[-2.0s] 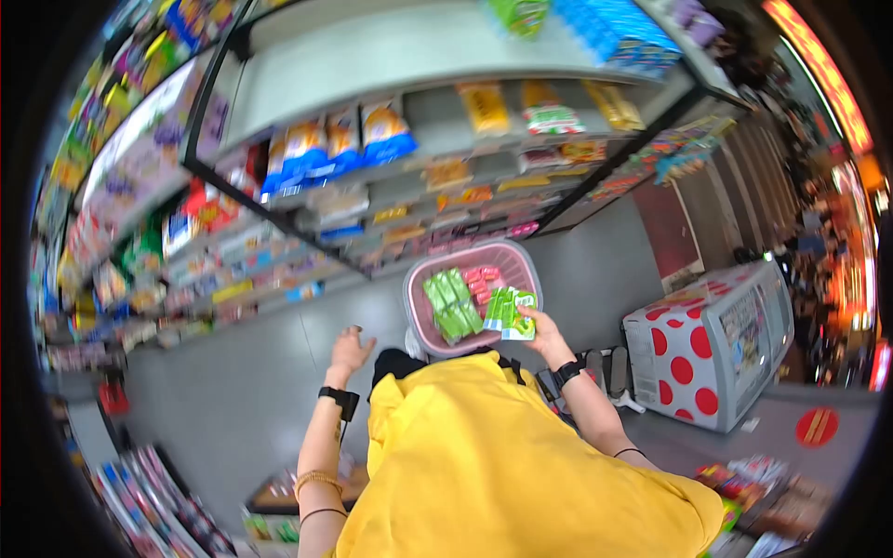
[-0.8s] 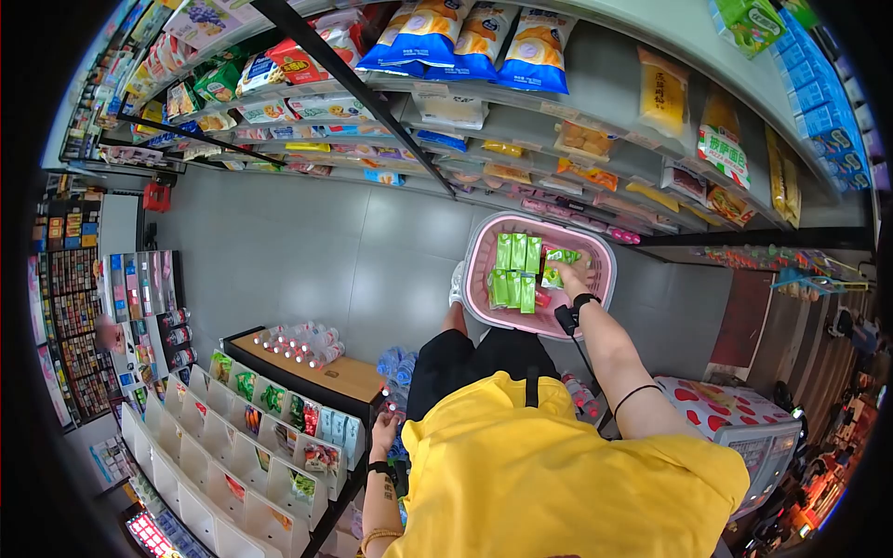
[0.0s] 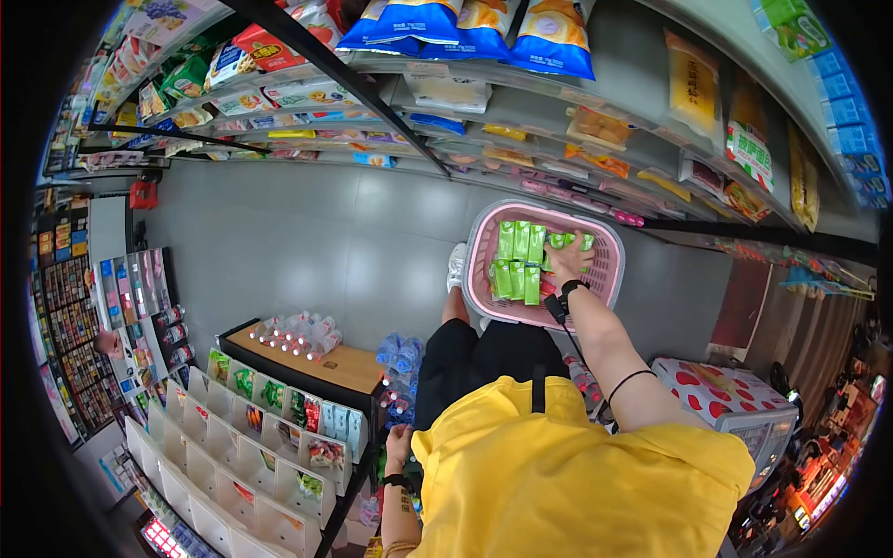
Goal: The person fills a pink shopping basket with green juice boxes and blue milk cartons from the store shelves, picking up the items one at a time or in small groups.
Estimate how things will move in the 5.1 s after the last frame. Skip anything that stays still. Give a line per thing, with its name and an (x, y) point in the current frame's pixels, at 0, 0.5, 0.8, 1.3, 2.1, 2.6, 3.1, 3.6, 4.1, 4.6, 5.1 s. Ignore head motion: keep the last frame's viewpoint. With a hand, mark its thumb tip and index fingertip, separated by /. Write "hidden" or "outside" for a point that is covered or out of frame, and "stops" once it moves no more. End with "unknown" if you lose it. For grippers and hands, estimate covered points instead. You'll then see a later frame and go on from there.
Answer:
bunch of green juice boxes: (795, 31) (795, 31) (795, 31) (795, 31) (795, 31) (794, 26) (807, 35) hidden (798, 378) (668, 409) (587, 405)
left hand: (408, 428)/(406, 427) (401, 389)/(396, 390) (403, 346)/(396, 344) (531, 312)/(538, 279) unknown
right hand: (549, 246)/(580, 232) (581, 262)/(596, 252) (594, 258)/(596, 249) (579, 353)/(582, 343) (505, 410)/(504, 408) (514, 401)/(511, 399) (544, 389)/(547, 387) (585, 380)/(589, 376) (685, 448)/(769, 425) (634, 453)/(685, 404) (577, 417)/(598, 408)

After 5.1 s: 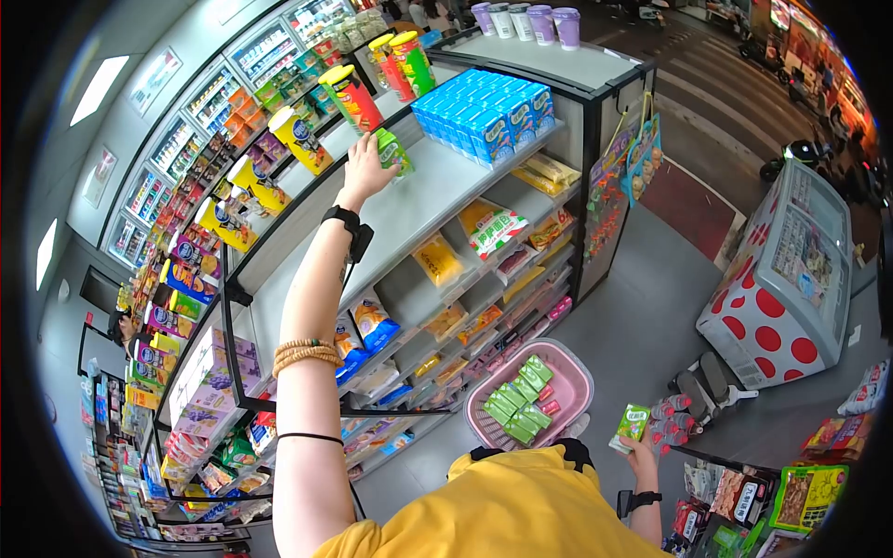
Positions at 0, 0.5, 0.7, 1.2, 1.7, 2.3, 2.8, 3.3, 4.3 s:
bunch of green juice boxes: (631, 427) (627, 446) (618, 427) (553, 407) (547, 398) (546, 402) (545, 400) (544, 403) hidden
bunch of green juice boxes: (391, 151) (393, 155) (398, 167) (429, 394) (430, 490) (489, 514) (494, 523) (497, 508) (546, 405)
left hand: (396, 167)/(371, 135) (398, 168)/(378, 136) (404, 181)/(387, 146) (426, 415)/(418, 367) (435, 498)/(418, 476) (501, 520)/(469, 510) (507, 528)/(475, 520) (510, 513)/(476, 503) (492, 467)/(485, 465)
right hand: (623, 441)/(637, 420) (616, 460)/(634, 441) (609, 443)/(627, 418) (556, 423)/(559, 391) (553, 413)/(561, 382) (551, 416)/(558, 387) (546, 417)/(558, 393) (541, 412)/(549, 386) (542, 415)/(545, 389)

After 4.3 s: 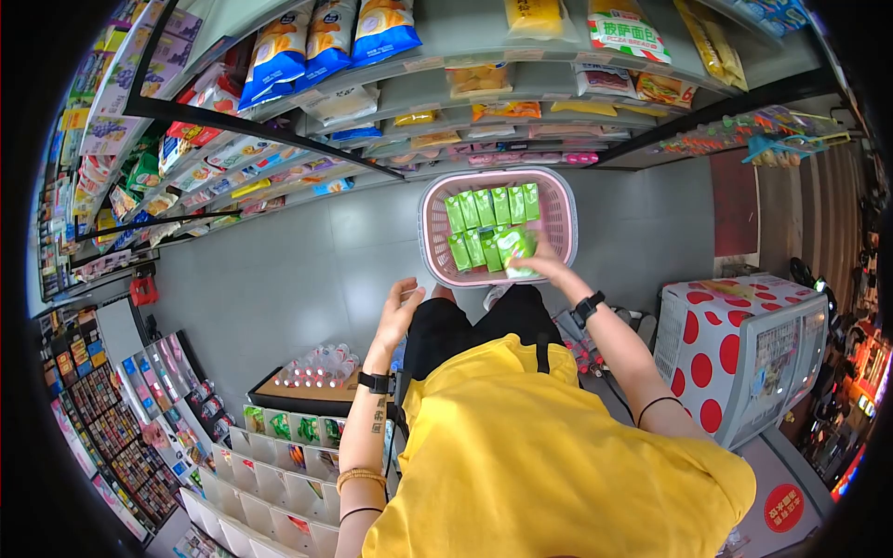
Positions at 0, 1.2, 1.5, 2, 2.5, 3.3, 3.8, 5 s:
bunch of green juice boxes: (516, 251) (518, 236) (533, 233) stops
left hand: (421, 292)/(413, 281) (384, 352)/(381, 349) (385, 358)/(383, 357) (396, 370)/(391, 370) (413, 393)/(408, 395) (407, 375)/(403, 374) (400, 343)/(397, 345) unknown
right hand: (510, 263)/(528, 233) (519, 247)/(526, 229) (533, 243)/(549, 230) (537, 246)/(546, 228) (535, 250)/(537, 239) (550, 256)/(553, 250) (575, 365)/(581, 366) (659, 290)/(659, 289)

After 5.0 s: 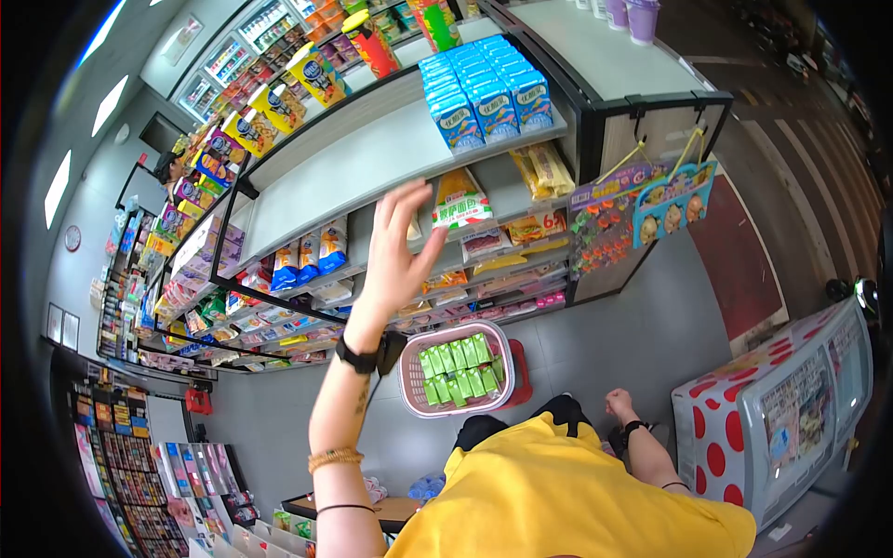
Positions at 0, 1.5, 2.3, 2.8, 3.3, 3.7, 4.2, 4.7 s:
bunch of blue milk cartons: (456, 123) (441, 122) (431, 395) (458, 387) (429, 362) stops
left hand: (438, 229)/(431, 191) (451, 149)/(429, 101) (437, 419)/(417, 377) (408, 460)/(407, 462) (470, 516)/(473, 519) (467, 525)/(470, 526) (436, 493)/(437, 496) (376, 354)/(372, 342)
right hand: (608, 397)/(607, 397) (600, 390)/(601, 389) (445, 426)/(420, 369) (452, 397)/(458, 387) (422, 376)/(440, 360) (415, 372)/(435, 355) (445, 373)/(452, 368) (576, 400)/(577, 401)

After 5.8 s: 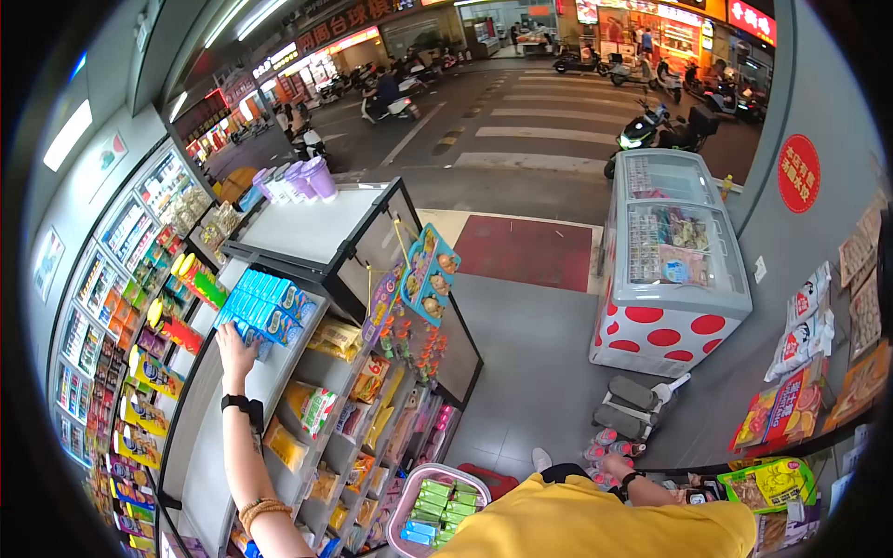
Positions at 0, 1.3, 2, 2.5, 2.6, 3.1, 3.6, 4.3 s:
bunch of blue milk cartons: (251, 336) (465, 510) (448, 501) (427, 499) (422, 505) (421, 511) stops
left hand: (257, 342)/(229, 319) (475, 523)/(464, 501) (430, 544)/(436, 540) outside outside outside (369, 535)/(357, 531) (239, 333)/(211, 312)
right hand: (599, 461)/(599, 463) (486, 531)/(445, 489) (456, 513)/(454, 510) (435, 512)/(428, 491) (431, 517)/(420, 495) (427, 523)/(412, 503) (458, 482)/(457, 475) (607, 472)/(608, 479)

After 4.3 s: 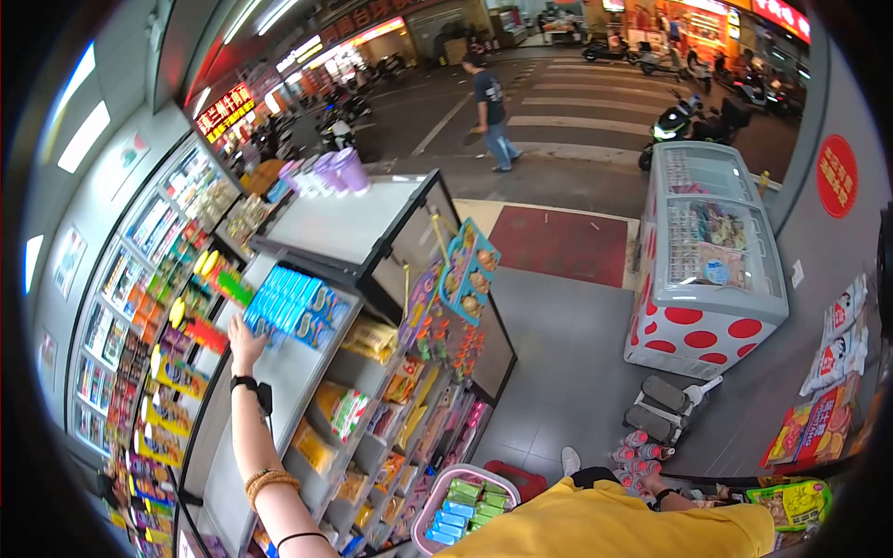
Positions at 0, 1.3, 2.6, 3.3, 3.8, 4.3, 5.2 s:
bunch of blue milk cartons: (260, 325) (258, 408) (455, 505) (446, 504) (452, 496) stops
left hand: (266, 333)/(236, 312) (277, 427)/(238, 401) outside outside outside (415, 531)/(406, 529) (314, 336)/(282, 316)
right hand: (638, 478)/(638, 486) (538, 443)/(533, 433) (460, 506)/(453, 483) (451, 501)/(449, 481) (468, 492)/(461, 477) (521, 455)/(519, 450) (621, 460)/(620, 461)

